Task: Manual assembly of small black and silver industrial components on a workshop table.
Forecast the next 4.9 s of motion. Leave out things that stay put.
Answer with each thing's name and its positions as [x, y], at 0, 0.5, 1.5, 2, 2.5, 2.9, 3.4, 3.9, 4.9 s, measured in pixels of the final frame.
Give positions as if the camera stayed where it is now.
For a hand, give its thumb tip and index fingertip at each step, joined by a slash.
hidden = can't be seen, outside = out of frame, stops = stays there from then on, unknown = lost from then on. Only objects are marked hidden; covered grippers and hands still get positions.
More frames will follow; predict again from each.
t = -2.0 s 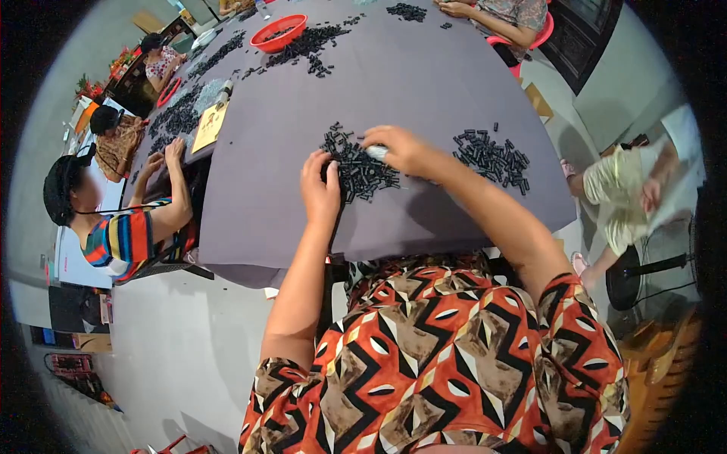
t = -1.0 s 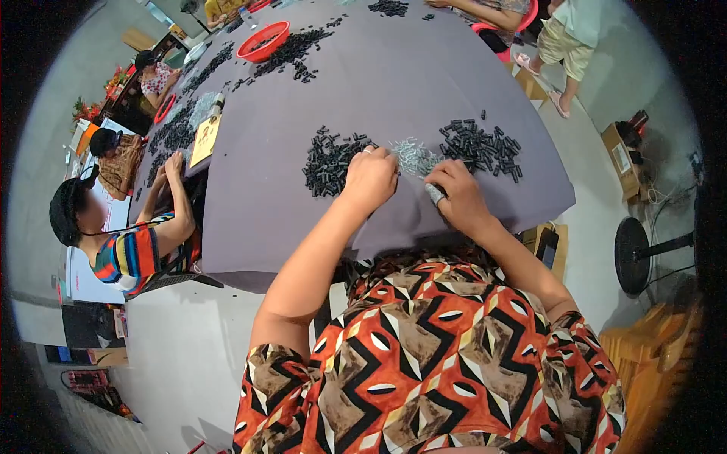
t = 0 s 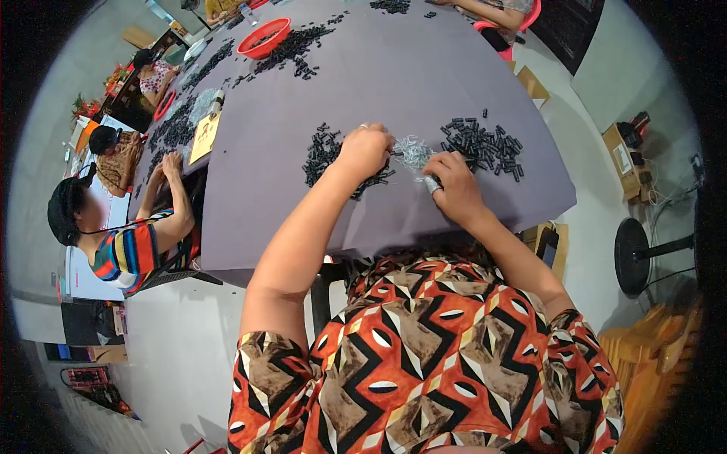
small black plastic sleeve: [395, 153] [379, 182] [393, 204] [395, 216] [390, 234] [376, 213] [385, 217] [393, 218] [386, 197]
left hand: [383, 152]/[388, 147] [377, 188]/[370, 189] [391, 209]/[391, 202] [391, 218]/[399, 215] [388, 232]/[394, 233] [368, 215]/[377, 212] [381, 221]/[387, 219] [387, 222]/[394, 221] [381, 203]/[386, 198]
right hand: [439, 183]/[431, 173] [403, 187]/[399, 180] [401, 204]/[401, 198] [402, 221]/[399, 212] [405, 234]/[396, 224] [406, 174]/[400, 167] [395, 217]/[394, 214] [404, 219]/[399, 216] [403, 215]/[381, 177]

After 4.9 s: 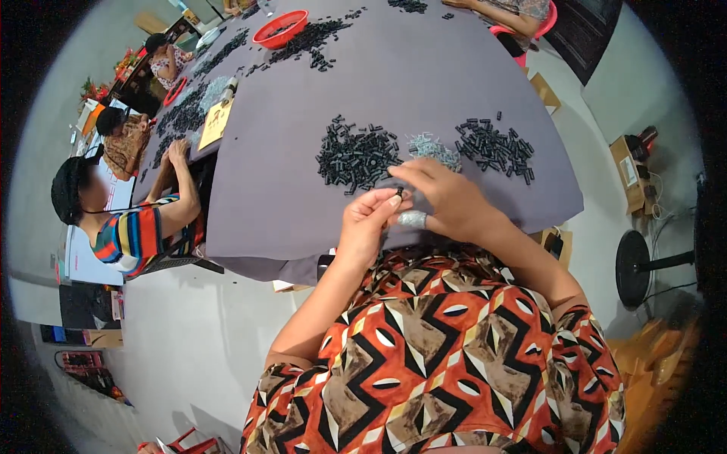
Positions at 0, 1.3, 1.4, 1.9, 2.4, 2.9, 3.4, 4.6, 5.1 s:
small black plastic sleeve: [400, 192] [427, 207] [445, 183] hidden hidden hidden hidden hidden hidden
small black plastic sleeve: hidden hidden hidden hidden hidden hidden [396, 167] [398, 199] [408, 205]
left hand: [395, 197]/[400, 192] [414, 203]/[418, 208] [402, 188]/[398, 187] [379, 184]/[379, 181] [382, 191]/[384, 185] [394, 172]/[393, 163] [394, 172]/[391, 162] [396, 202]/[399, 199] [405, 212]/[407, 206]
right hand: [416, 210]/[397, 170] [422, 214]/[430, 205] [442, 193]/[449, 184] [481, 157]/[485, 136] [447, 199]/[436, 188] [449, 199]/[441, 187] [453, 188]/[442, 176] [439, 186]/[431, 172] [418, 206]/[415, 195]

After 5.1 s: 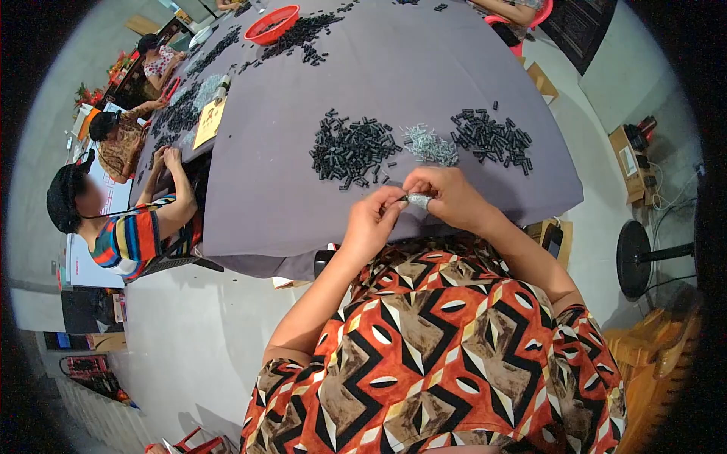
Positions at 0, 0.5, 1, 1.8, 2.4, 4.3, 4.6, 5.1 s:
small black plastic sleeve: [403, 199] [405, 193] [403, 196] [404, 204] [396, 208] [366, 192] stops
left hand: [400, 205]/[402, 199] [401, 198]/[405, 192] [395, 192]/[399, 188] [403, 206]/[410, 205] [390, 208]/[396, 207] [358, 191]/[365, 194] stops
right hand: [414, 199]/[410, 188] [417, 198]/[413, 186] [411, 199]/[411, 188] [413, 208]/[409, 201] [407, 206]/[399, 198] [416, 199]/[411, 192] [425, 209]/[418, 199] [430, 214]/[428, 207]

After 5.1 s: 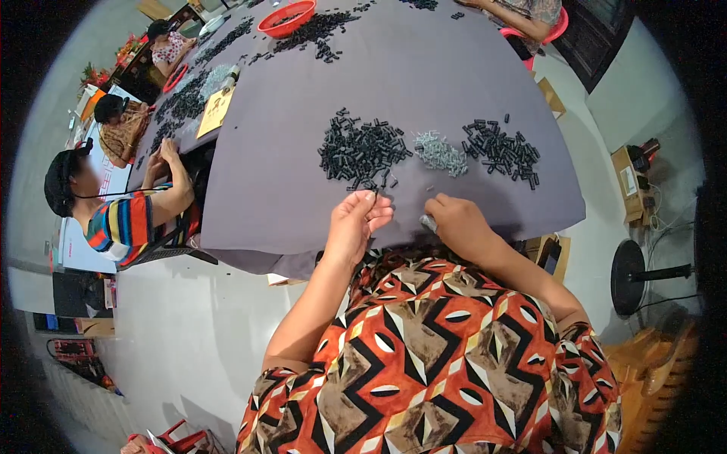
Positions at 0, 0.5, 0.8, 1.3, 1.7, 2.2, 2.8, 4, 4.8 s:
small black plastic sleeve: [376, 194] [384, 197] [388, 199] [388, 200] [387, 196] [401, 196] [412, 214] [421, 198] hidden
left hand: [369, 193]/[377, 197] [381, 197]/[385, 199] [383, 198]/[388, 202] [383, 200]/[388, 203] [383, 195]/[389, 199] [395, 196]/[400, 199] [409, 214]/[415, 218] [416, 198]/[422, 203] [399, 186]/[395, 182]
right hand: [436, 221]/[435, 213] [427, 219]/[428, 215] [430, 205]/[429, 199] [425, 192]/[417, 179] [424, 182]/[418, 171] [412, 194]/[413, 191] [424, 214]/[419, 207] [423, 214]/[425, 194] [467, 175]/[472, 166]

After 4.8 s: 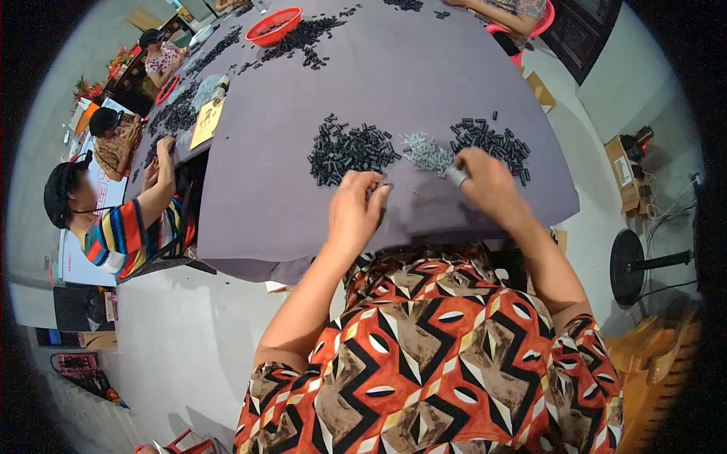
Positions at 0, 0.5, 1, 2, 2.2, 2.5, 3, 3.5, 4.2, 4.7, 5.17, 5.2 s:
small black plastic sleeve: hidden hidden hidden [378, 183] [395, 198] [399, 203] [403, 211] [398, 205] [401, 207] [396, 204] [382, 209] [378, 207]
left hand: [387, 191]/[383, 186] [379, 191]/[374, 187] [382, 189]/[379, 183] [375, 188]/[372, 184] [391, 203]/[389, 200] [396, 209]/[398, 202] [401, 216]/[404, 209] [400, 208]/[400, 201] [392, 199]/[395, 201] [389, 200]/[396, 205] [373, 212]/[379, 210] [369, 210]/[376, 208]
right hand: [456, 175]/[460, 166] [426, 190]/[430, 180] [419, 195]/[422, 186] [427, 195]/[421, 186] [415, 198]/[410, 191] [411, 204]/[408, 199] [413, 210]/[409, 205] [410, 208]/[407, 203] [405, 212]/[406, 206] [403, 212]/[402, 204] [396, 200]/[395, 195] [396, 194]/[394, 187]

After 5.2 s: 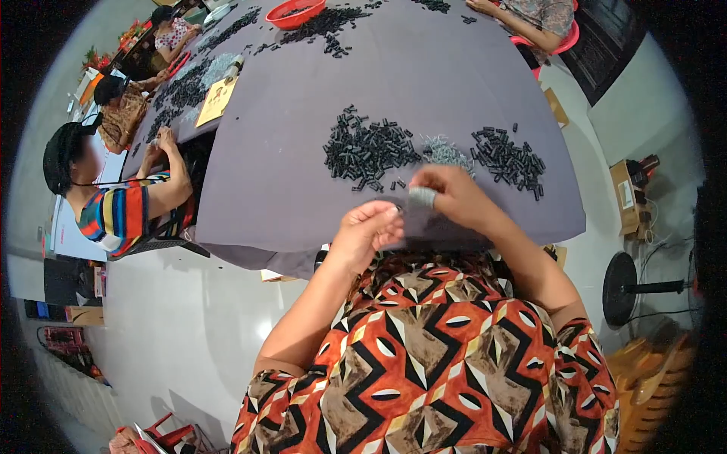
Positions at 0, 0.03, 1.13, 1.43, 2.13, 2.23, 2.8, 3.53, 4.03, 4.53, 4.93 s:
small black plastic sleeve: [399, 209] [394, 205] [409, 202] [412, 210] [416, 198] [414, 198] [417, 205] hidden hidden hidden hidden
left hand: [389, 211]/[396, 209] [385, 208]/[392, 206] [398, 203]/[405, 203] [406, 213]/[411, 213] [408, 204]/[412, 206] [407, 205]/[412, 205] [408, 202]/[416, 205] [404, 198]/[403, 195] [384, 190]/[383, 181] [390, 190]/[391, 180] [390, 191]/[394, 183]
right hand: [414, 201]/[413, 195] [414, 194]/[412, 187] [418, 207]/[416, 202] [425, 213]/[422, 206] [432, 210]/[420, 184] [429, 217]/[419, 187] [416, 217]/[424, 202] [465, 196]/[470, 189] [457, 182]/[454, 171] [455, 197]/[443, 182] [447, 193]/[439, 180]

